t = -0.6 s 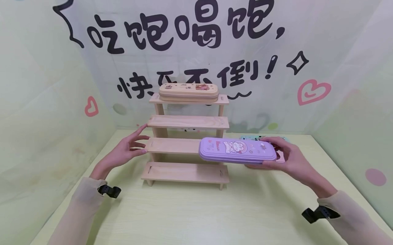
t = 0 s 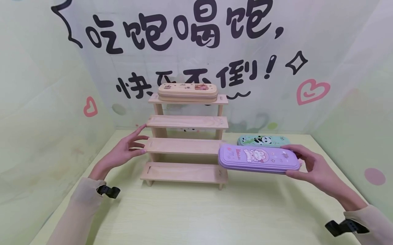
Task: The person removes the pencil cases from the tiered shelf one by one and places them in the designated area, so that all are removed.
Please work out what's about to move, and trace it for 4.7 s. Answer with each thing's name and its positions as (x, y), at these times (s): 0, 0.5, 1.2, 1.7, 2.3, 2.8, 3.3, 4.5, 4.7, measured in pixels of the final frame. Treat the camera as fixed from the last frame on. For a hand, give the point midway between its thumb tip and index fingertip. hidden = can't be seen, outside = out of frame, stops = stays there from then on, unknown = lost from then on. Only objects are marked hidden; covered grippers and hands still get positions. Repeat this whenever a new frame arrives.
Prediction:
purple pencil case: (259, 159) (274, 167) (283, 175) stops
right hand: (286, 161) (303, 170) (309, 177) stops

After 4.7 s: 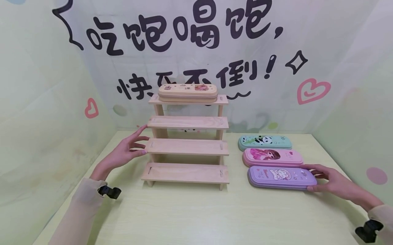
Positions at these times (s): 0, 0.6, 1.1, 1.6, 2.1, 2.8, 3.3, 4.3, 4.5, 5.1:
right hand: (308, 178) (311, 168) (285, 152) (258, 140) (240, 122) (224, 96) (212, 89) stops

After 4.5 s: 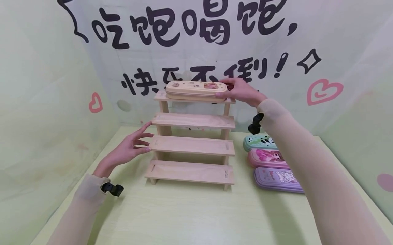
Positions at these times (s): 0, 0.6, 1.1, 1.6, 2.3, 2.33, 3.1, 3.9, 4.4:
beige pencil case: (196, 90) (198, 91) (201, 94) (208, 102) (226, 124) (228, 124) (256, 153) (296, 188) (304, 203)
right hand: (217, 88) (219, 89) (223, 93) (232, 102) (254, 124) (255, 125) (284, 156) (328, 191) (339, 206)

